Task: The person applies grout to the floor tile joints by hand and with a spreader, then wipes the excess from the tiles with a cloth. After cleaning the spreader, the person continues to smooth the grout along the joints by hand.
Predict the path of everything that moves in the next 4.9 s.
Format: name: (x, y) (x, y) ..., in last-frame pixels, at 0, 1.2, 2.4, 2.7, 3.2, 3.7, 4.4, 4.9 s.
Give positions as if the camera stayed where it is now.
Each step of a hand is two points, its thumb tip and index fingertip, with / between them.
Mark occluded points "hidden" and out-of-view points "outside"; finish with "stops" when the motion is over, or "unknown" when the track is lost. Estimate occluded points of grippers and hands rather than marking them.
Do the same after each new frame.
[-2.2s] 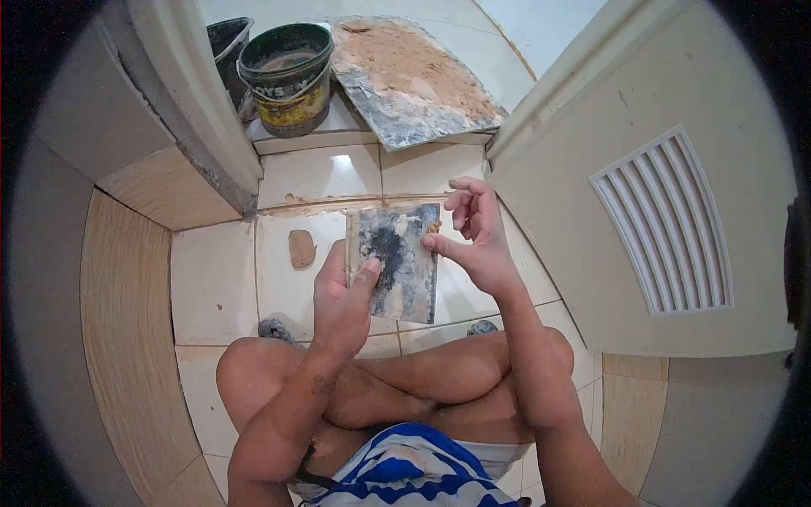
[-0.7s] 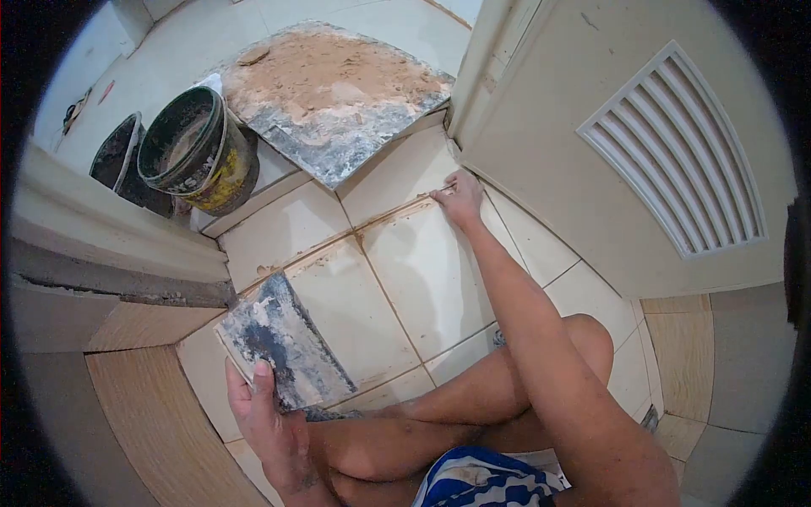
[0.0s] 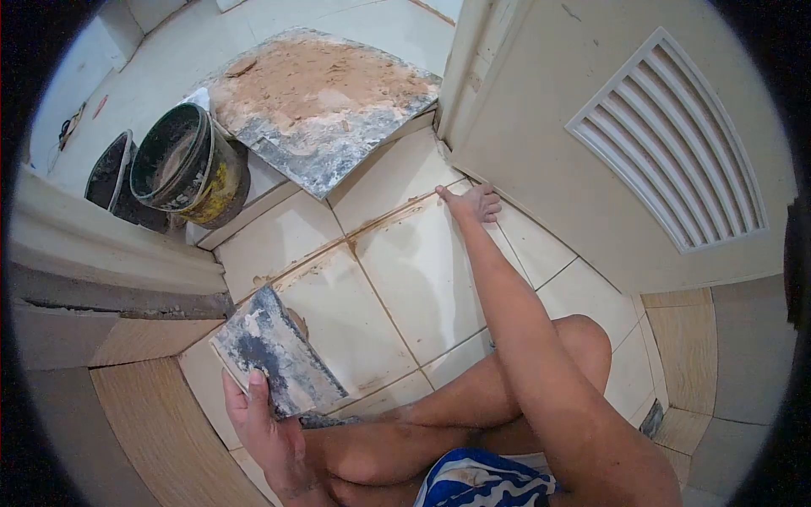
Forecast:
right hand: (437, 194)/(486, 193) (454, 195)/(458, 183) (435, 212)/(448, 192) (441, 203)/(455, 185) (433, 193)/(457, 182) (417, 198)/(447, 187) (410, 212)/(436, 192) (420, 203)/(437, 185)

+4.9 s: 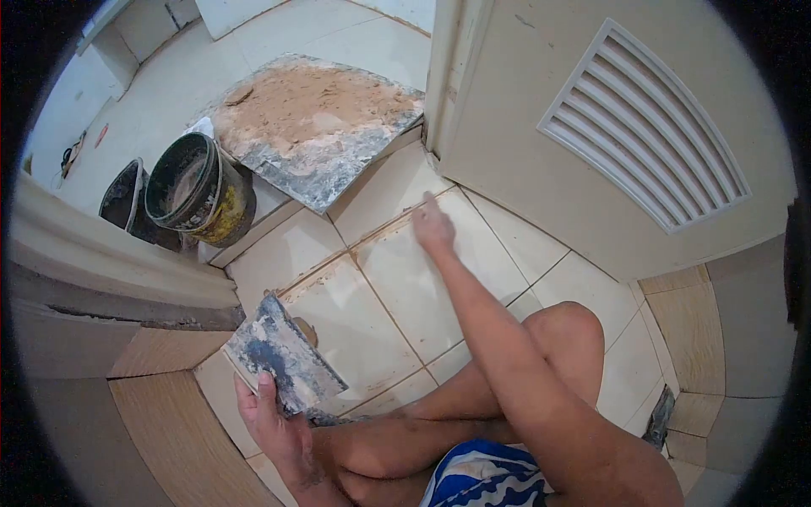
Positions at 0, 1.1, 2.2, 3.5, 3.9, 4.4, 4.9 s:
grout-stained rectangular metal spreader: (283, 357) (274, 350) (276, 369) stops
left hand: (263, 373)/(251, 347) (257, 363)/(242, 339) (258, 387)/(239, 353) (256, 383)/(237, 353) (252, 387)/(230, 359) (254, 388)/(239, 358) (254, 388)/(239, 358)
right hand: (414, 212)/(429, 194) (347, 236)/(353, 215) (442, 217)/(447, 197) (439, 206)/(455, 186) (442, 205)/(451, 187) (438, 218)/(440, 194) (442, 201)/(451, 183)

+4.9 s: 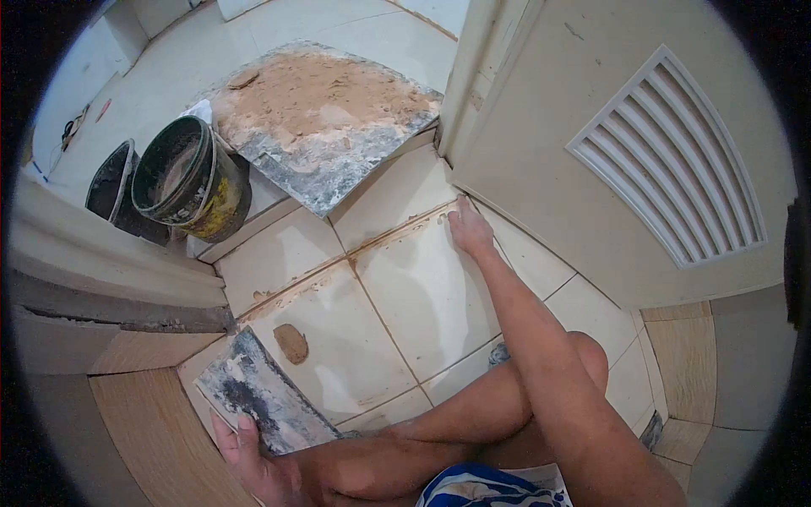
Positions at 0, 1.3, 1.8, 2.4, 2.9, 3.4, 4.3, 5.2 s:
right hand: (452, 212)/(461, 193) (449, 213)/(464, 193) (449, 215)/(469, 193) (443, 216)/(464, 197) (429, 220)/(450, 200) (439, 220)/(455, 200) (438, 231)/(448, 199) (451, 217)/(466, 194)

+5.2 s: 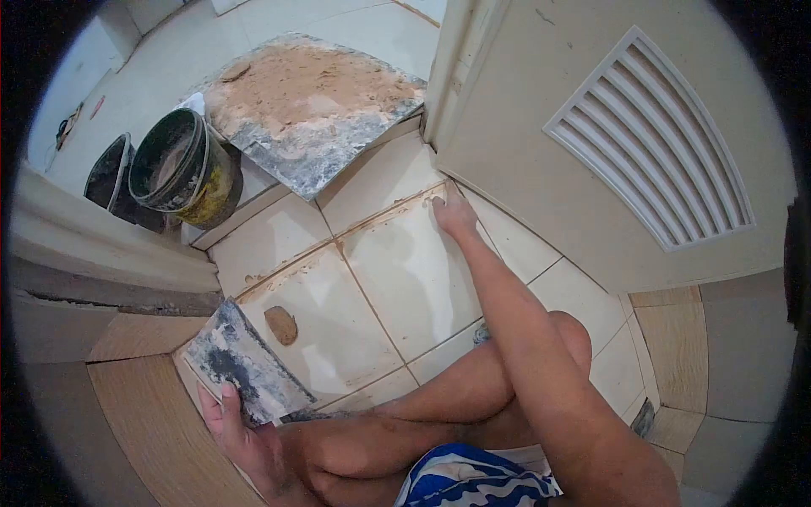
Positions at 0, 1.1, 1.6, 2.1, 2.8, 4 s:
grout-stained rectangular metal spreader: (245, 366) (236, 367) (221, 371) (206, 371) stops
left hand: (224, 385)/(211, 352) (215, 385)/(205, 359) (204, 392)/(193, 365) (194, 393)/(185, 369) stops
right hand: (436, 200)/(451, 178) (399, 225)/(409, 194) (392, 234)/(397, 204) (311, 276)/(338, 235) (353, 265)/(347, 236) (352, 273)/(339, 247)

